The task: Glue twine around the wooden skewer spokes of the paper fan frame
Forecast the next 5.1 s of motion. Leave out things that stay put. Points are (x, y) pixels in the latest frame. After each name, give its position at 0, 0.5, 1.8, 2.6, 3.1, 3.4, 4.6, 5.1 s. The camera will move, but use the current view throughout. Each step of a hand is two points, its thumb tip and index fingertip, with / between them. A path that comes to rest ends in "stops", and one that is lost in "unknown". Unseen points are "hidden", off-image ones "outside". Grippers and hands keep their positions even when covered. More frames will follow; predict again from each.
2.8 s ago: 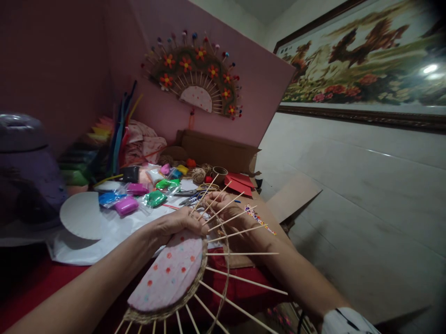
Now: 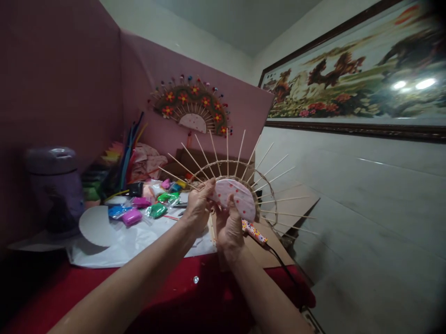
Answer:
polka-dot paper fan frame with skewer spokes and twine: (235, 195) (230, 185) (224, 195) stops
left hand: (219, 180)/(217, 184) (195, 191)/(191, 174) (188, 193)/(186, 196) (188, 194)/(185, 197) stops
right hand: (230, 194)/(227, 188) (232, 184)/(228, 184) (222, 194)/(223, 198) (221, 194)/(220, 198) (220, 195)/(219, 199) (221, 194)/(219, 199) (221, 195)/(221, 198) (222, 194)/(222, 196)

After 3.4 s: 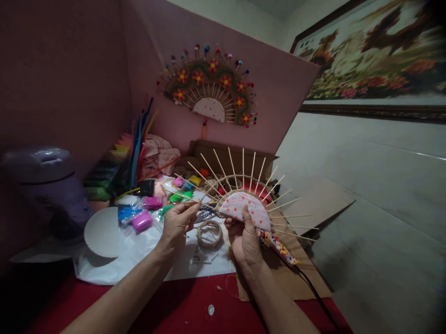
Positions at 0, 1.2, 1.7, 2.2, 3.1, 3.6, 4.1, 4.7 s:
polka-dot paper fan frame with skewer spokes and twine: (245, 208) (246, 207) (247, 207) (246, 207) (244, 208) (242, 208) (241, 208) (237, 205)
left hand: (202, 204)/(199, 205) (201, 205)/(199, 207) (201, 204)/(199, 208) (198, 201)/(198, 208) (199, 204)/(198, 206) (200, 204)/(198, 209) (199, 203)/(192, 214) (197, 204)/(189, 215)

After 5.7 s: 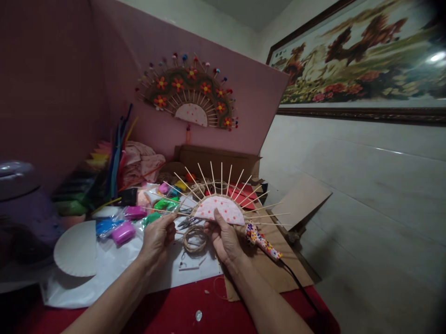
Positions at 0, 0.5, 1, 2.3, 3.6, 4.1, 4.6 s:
polka-dot paper fan frame with skewer spokes and twine: (220, 207) (221, 206) (222, 208) (220, 212) (220, 212) (233, 211) (220, 192)
left hand: (179, 212)/(171, 222) (180, 210)/(178, 214) (200, 193)/(201, 193) (216, 176)/(214, 179) (211, 183)/(221, 174) (229, 218)/(232, 193) (227, 235)/(217, 181)
right hand: (214, 210)/(213, 214) (214, 211)/(213, 215) (212, 214)/(208, 217) (205, 219)/(200, 216) (205, 218)/(201, 214) unknown

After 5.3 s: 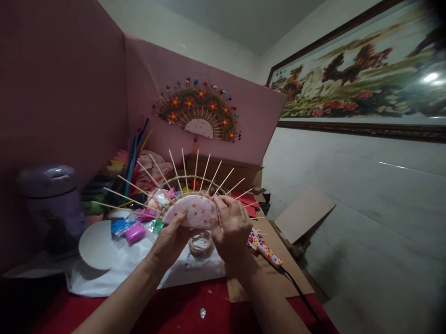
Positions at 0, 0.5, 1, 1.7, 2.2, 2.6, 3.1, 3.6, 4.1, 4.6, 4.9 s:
polka-dot paper fan frame with skewer spokes and twine: (193, 208) (199, 220) (203, 223) (204, 225) (203, 225) (203, 225) (200, 218) (197, 216) (200, 219) (206, 227) (206, 228)
floral-patterned hot glue gun: (263, 248) (263, 248) (263, 248) (263, 248) (263, 248) (263, 248) (263, 248) (257, 241) (308, 212) (259, 207) (255, 207)
left hand: (189, 209)/(197, 201) (195, 222)/(204, 211) (199, 225)/(208, 215) (200, 227)/(209, 219) (199, 226)/(209, 217) (198, 226)/(209, 218) (191, 219)/(199, 210) (190, 216)/(196, 204) (193, 220)/(202, 210) (202, 230)/(211, 221) (202, 229)/(211, 220)
right hand: (214, 210)/(213, 196) (220, 199)/(218, 188) (225, 204)/(219, 190) (227, 206)/(219, 190) (228, 206)/(219, 195) (228, 206)/(220, 192) (302, 226)/(302, 223) (259, 247)/(258, 244) (287, 222)/(289, 232) (247, 221)/(260, 242) (243, 220)/(255, 242)

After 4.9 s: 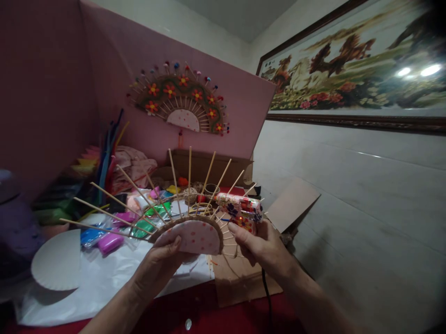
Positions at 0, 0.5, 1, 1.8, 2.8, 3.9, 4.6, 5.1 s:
polka-dot paper fan frame with skewer spokes and twine: (189, 233) (189, 233) (189, 234) (189, 234) (188, 232) (179, 224) (187, 233) (187, 234)
floral-patterned hot glue gun: (242, 209) (241, 207) (240, 208) (240, 208) (250, 207) (238, 237) stops
left hand: (184, 235)/(195, 223) (184, 236)/(194, 225) (184, 236)/(195, 225) (184, 235)/(195, 223) (183, 231)/(193, 220) (170, 222)/(180, 212) (180, 230)/(192, 221) (181, 231)/(193, 223)
right hand: (229, 223)/(242, 246) (228, 221)/(240, 246) (227, 221)/(240, 246) (226, 223)/(238, 245) (236, 224)/(237, 240) (263, 224)/(260, 221) (216, 201)/(218, 203) (215, 200)/(217, 203)

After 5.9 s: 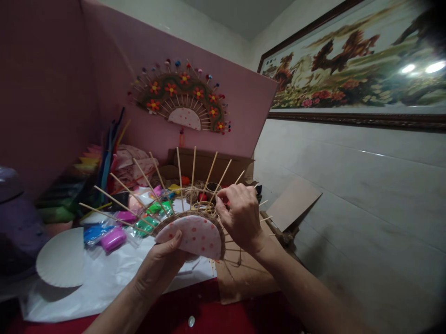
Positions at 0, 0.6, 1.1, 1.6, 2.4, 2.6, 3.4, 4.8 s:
polka-dot paper fan frame with skewer spokes and twine: (190, 232) (190, 233) (190, 233) (189, 231) (189, 231) (189, 231) (189, 231) (182, 227)
floral-patterned hot glue gun: (242, 235) (242, 235) (242, 235) (242, 235) hidden hidden hidden (304, 214)
left hand: (184, 228)/(196, 222) (184, 230)/(195, 221) (184, 229)/(196, 222) (182, 226)/(195, 219) (182, 226)/(194, 219) (182, 226)/(194, 220) (182, 226)/(193, 217) (172, 222)/(181, 213)
right hand: (219, 197)/(220, 201) (219, 198)/(219, 201) (219, 199)/(217, 198) (232, 197)/(228, 195) (226, 201)/(225, 205) (225, 201)/(224, 205) (228, 202)/(225, 203) (292, 219)/(291, 219)

